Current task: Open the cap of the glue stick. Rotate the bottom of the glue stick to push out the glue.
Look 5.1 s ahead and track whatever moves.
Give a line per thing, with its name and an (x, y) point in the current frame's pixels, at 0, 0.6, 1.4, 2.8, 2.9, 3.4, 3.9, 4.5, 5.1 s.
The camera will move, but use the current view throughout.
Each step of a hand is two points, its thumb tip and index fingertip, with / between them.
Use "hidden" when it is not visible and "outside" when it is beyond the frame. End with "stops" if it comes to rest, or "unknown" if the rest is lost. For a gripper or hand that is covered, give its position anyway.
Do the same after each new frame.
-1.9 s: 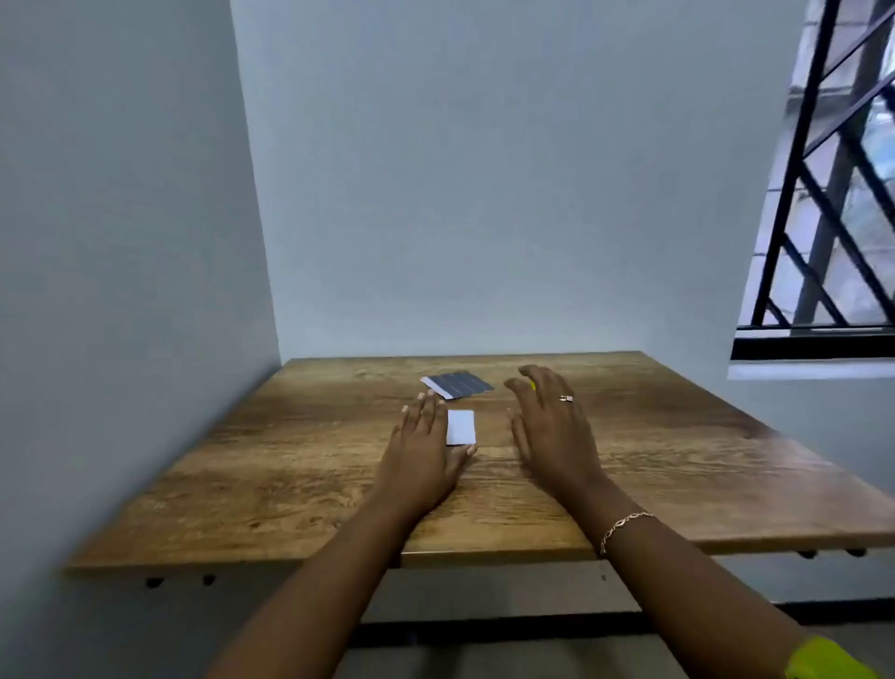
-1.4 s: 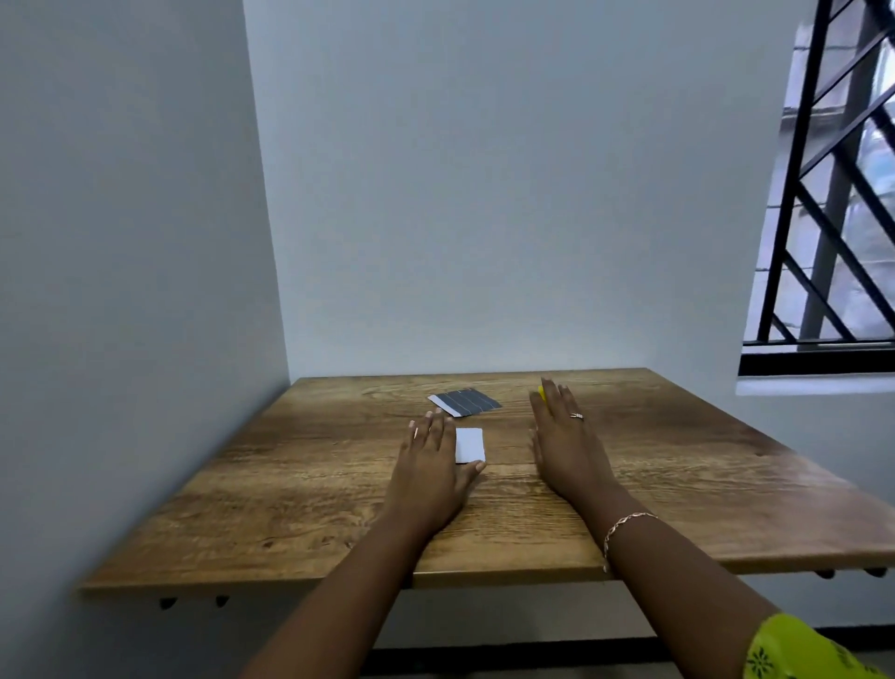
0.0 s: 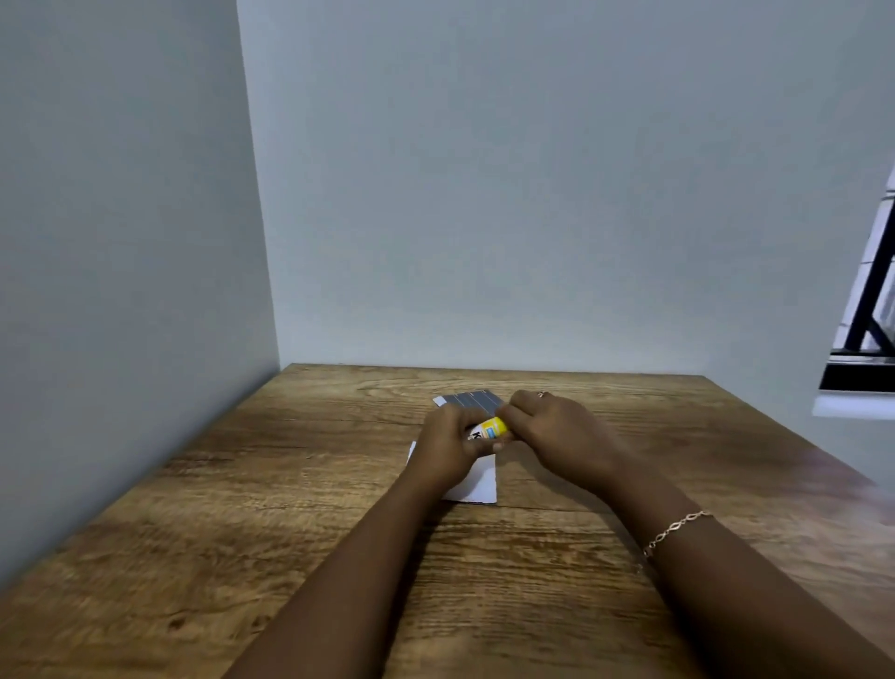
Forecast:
glue stick: (482, 433) (489, 444) (500, 444) (487, 439) (489, 434) (466, 425) (475, 439) (486, 417) (487, 413)
yellow glue stick cap: (502, 426) (511, 444) (520, 445) (508, 438) (510, 435) (564, 404) (577, 450) stops
left hand: (498, 439)/(492, 430) (503, 451)/(501, 437) (507, 447)/(505, 438) (494, 444)/(498, 421) (494, 434)/(499, 417) (480, 438)/(470, 424) (498, 438)/(468, 424) (502, 411)/(466, 411) (505, 410)/(487, 396)
right hand: (508, 421)/(495, 406) (519, 444)/(508, 436) (513, 447)/(510, 454) (497, 437)/(490, 430) (499, 433)/(493, 424) (555, 418)/(545, 398) (574, 465)/(570, 441) (476, 458)/(485, 437) (473, 457)/(478, 444)

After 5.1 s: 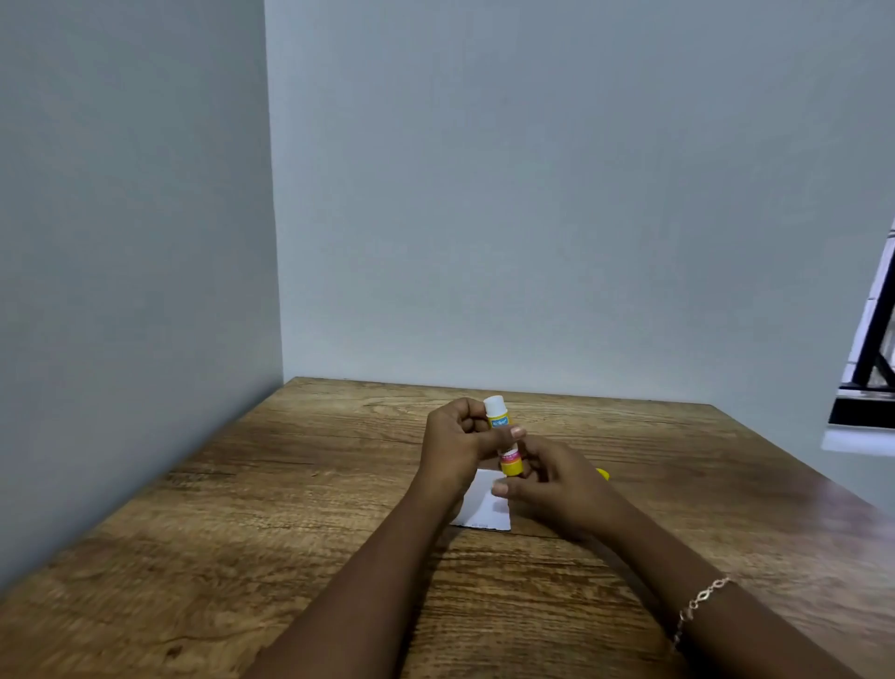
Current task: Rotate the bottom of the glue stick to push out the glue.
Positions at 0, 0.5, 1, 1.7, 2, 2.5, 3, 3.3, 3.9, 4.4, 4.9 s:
glue stick: (503, 435) (506, 432) (511, 427) (494, 419) stops
left hand: (523, 433)/(504, 418) (522, 427)/(510, 418) (521, 418)/(522, 405) (509, 411)/(493, 403) (509, 412)/(498, 404) (505, 413)/(487, 410) (512, 413)/(505, 407) (518, 411)/(511, 403) (511, 412)/(505, 402) stops
right hand: (488, 481)/(492, 467) (502, 464)/(487, 476) (508, 452)/(494, 472) (493, 450)/(485, 463) (498, 438)/(495, 462) (514, 420)/(494, 451) (503, 425)/(498, 459) (517, 417)/(497, 450) (498, 433)/(498, 445) (499, 430)/(498, 448) (497, 433)/(491, 445)

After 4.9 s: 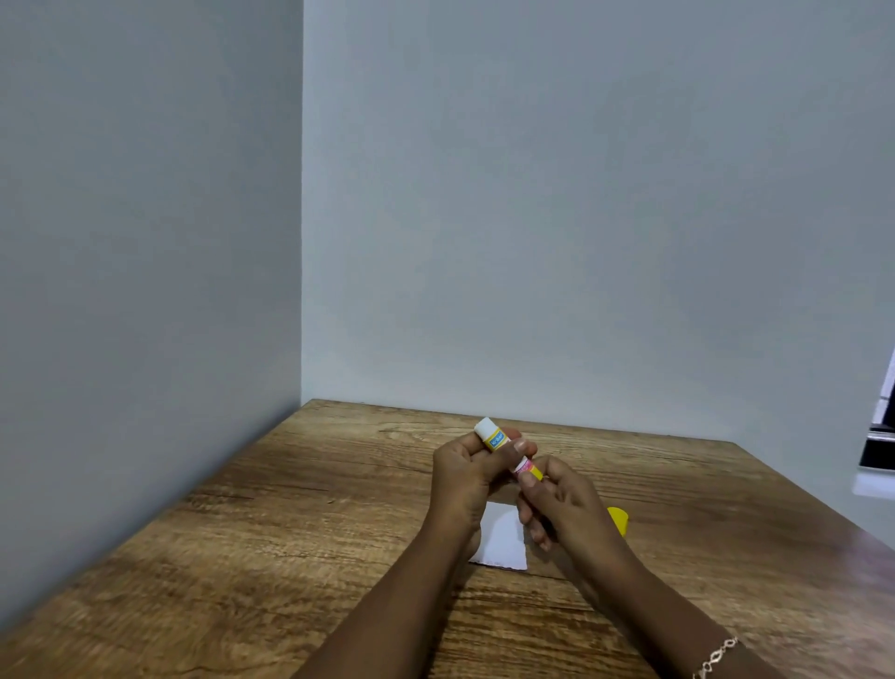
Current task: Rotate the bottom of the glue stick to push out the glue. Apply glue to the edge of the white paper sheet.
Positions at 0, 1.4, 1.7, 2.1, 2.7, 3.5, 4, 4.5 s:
glue stick: (509, 449) (512, 455) (508, 454) (506, 453) (509, 452) (516, 451) (510, 463) (500, 471)
left hand: (527, 445)/(523, 439) (529, 447)/(536, 449) (529, 448)/(533, 449) (525, 448)/(529, 452) (527, 447)/(533, 446) (533, 443)/(543, 444) (409, 432)/(410, 457) (466, 481)/(446, 492)
right hand: (514, 469)/(508, 481) (535, 450)/(514, 495) (521, 465)/(509, 497) (511, 470)/(517, 498) (516, 467)/(506, 485) (538, 452)/(534, 511) (520, 472)/(502, 502) (512, 480)/(500, 508)

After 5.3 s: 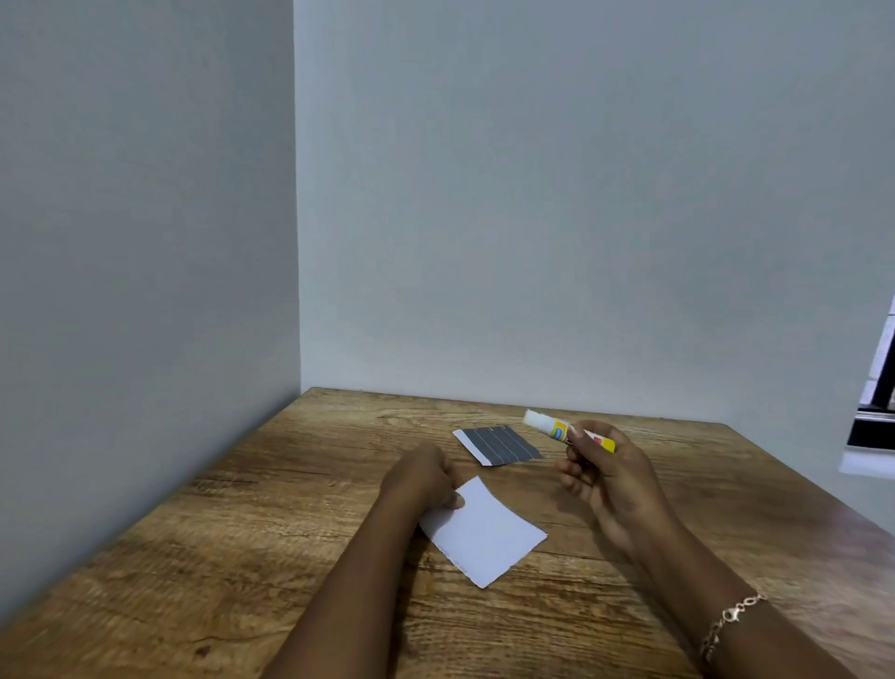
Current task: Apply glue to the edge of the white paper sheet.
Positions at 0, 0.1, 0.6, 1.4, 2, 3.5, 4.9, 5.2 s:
glue stick: (569, 433) (571, 444) (511, 441) (485, 454) (504, 466) (558, 493) (532, 469) (529, 472)
white paper sheet: (481, 532) (481, 532) (471, 531) (472, 531) (474, 538) (491, 555) stops
left hand: (460, 499)/(459, 489) (461, 501)/(462, 485) (464, 504)/(452, 492) (465, 504)/(451, 491) (464, 505)/(452, 492) (486, 505)/(455, 484) (464, 495)/(459, 486) (474, 499)/(458, 484)
right hand: (568, 429)/(571, 428) (559, 439)/(569, 435) (499, 441)/(499, 445) (471, 454)/(478, 458) (488, 467)/(497, 473) (543, 492)/(550, 499) (518, 471)/(521, 475) (513, 476)/(518, 480)

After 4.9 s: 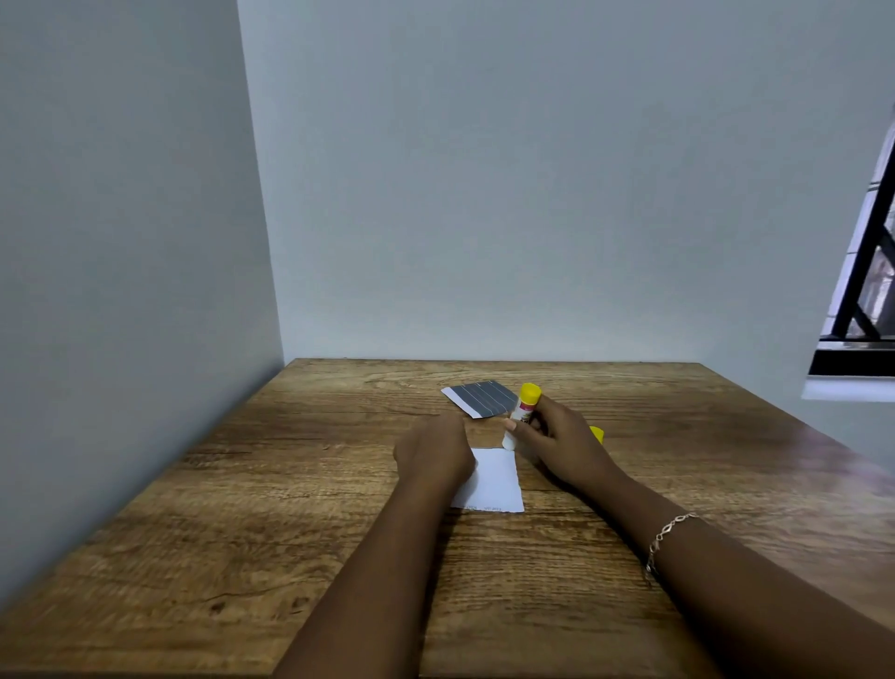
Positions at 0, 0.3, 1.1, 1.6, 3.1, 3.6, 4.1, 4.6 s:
glue stick: (520, 416) (518, 418) (523, 437) (521, 454) (547, 431) (536, 435) (518, 449) (501, 467)
left hand: (457, 446)/(451, 438) (466, 450)/(450, 436) (470, 451)/(451, 435) (474, 451)/(453, 434) (491, 463)/(462, 443) (492, 464)/(460, 443) (490, 464)/(461, 443) (472, 459)/(460, 445)
right hand: (507, 419)/(511, 422) (503, 423)/(508, 427) (504, 447)/(515, 452) (502, 472)/(514, 477) (530, 430)/(538, 440) (519, 441)/(530, 446) (498, 462)/(510, 465) (481, 489)/(487, 485)

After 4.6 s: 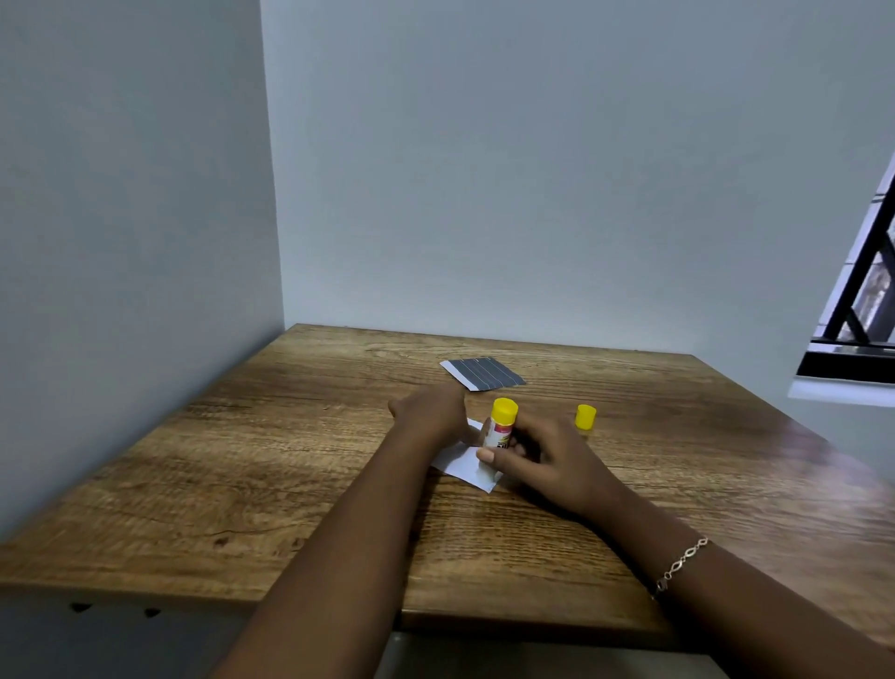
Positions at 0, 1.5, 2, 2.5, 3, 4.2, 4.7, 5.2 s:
glue stick: (498, 431) (535, 403) (525, 417) (513, 413) (474, 421) (617, 367) (635, 397) (624, 406)
left hand: (468, 427)/(457, 414) (467, 420)/(444, 401) (477, 428)/(446, 405) (478, 428)/(446, 405) (451, 414)/(444, 403) (479, 427)/(449, 413) stops
right hand: (478, 450)/(483, 448) (517, 400)/(524, 413) (508, 416)/(517, 424) (493, 421)/(503, 427) (452, 436)/(463, 434) (608, 370)/(602, 338) (617, 405)/(627, 377) (606, 417)/(619, 382)

